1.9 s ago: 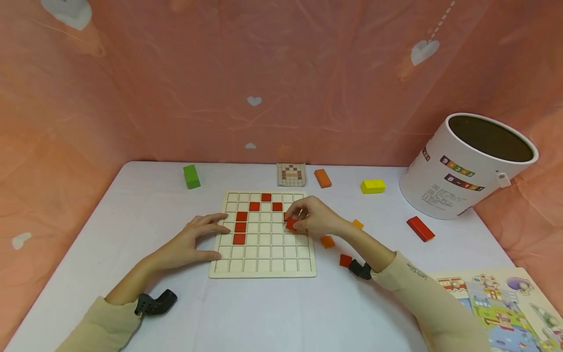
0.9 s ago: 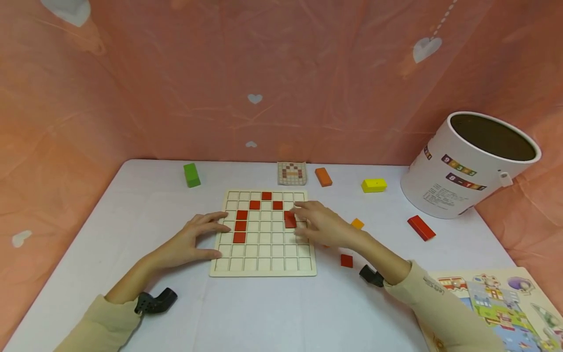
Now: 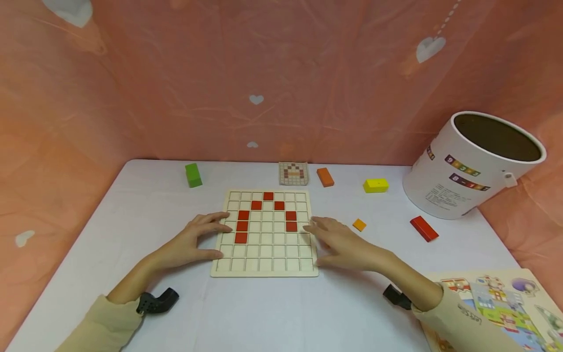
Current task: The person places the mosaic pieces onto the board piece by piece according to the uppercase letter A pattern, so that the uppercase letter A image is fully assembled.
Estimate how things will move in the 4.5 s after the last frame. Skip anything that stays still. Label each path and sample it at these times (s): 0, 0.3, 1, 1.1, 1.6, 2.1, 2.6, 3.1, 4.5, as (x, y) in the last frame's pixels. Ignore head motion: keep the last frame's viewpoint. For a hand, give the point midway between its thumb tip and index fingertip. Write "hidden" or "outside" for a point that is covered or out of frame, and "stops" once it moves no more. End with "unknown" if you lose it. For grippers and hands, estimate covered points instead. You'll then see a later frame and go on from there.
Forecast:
red square mosaic tile: (348, 262) (348, 262) (345, 267) (345, 267) (324, 250) (295, 235) (294, 238) stops
right hand: (306, 245) (328, 243) (335, 263) (334, 265) (320, 249) (290, 233) (287, 237) (288, 239) (350, 222)

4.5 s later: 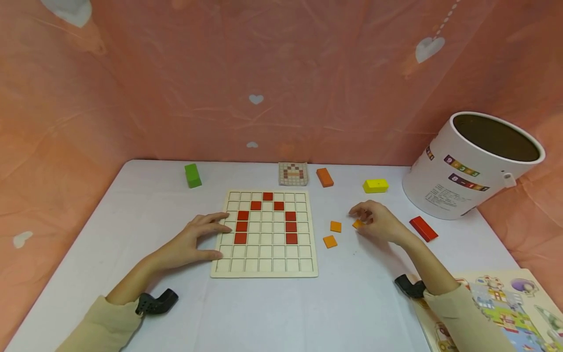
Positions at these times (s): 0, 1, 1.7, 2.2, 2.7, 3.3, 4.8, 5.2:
orange square mosaic tile: (358, 224) (309, 216) (255, 219) (256, 222) (256, 222) hidden (254, 227) (254, 227)
right hand: (350, 222) (304, 213) (247, 215) (247, 219) (251, 214) unknown

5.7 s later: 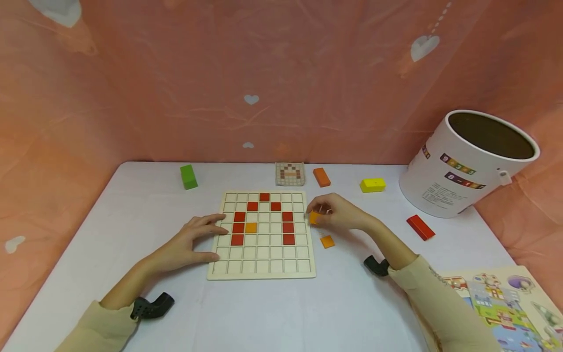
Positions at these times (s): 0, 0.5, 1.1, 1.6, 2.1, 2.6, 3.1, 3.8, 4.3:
orange square mosaic tile: (314, 218) (262, 219) (263, 227) stops
orange square mosaic tile: (327, 242) (327, 242) (327, 242) (327, 242) (327, 242) (327, 242) (328, 240) (284, 222) (276, 226)
right hand: (307, 218) (258, 217) (252, 222) (254, 223) (261, 245) (316, 235) (322, 242) (279, 218) (272, 222)

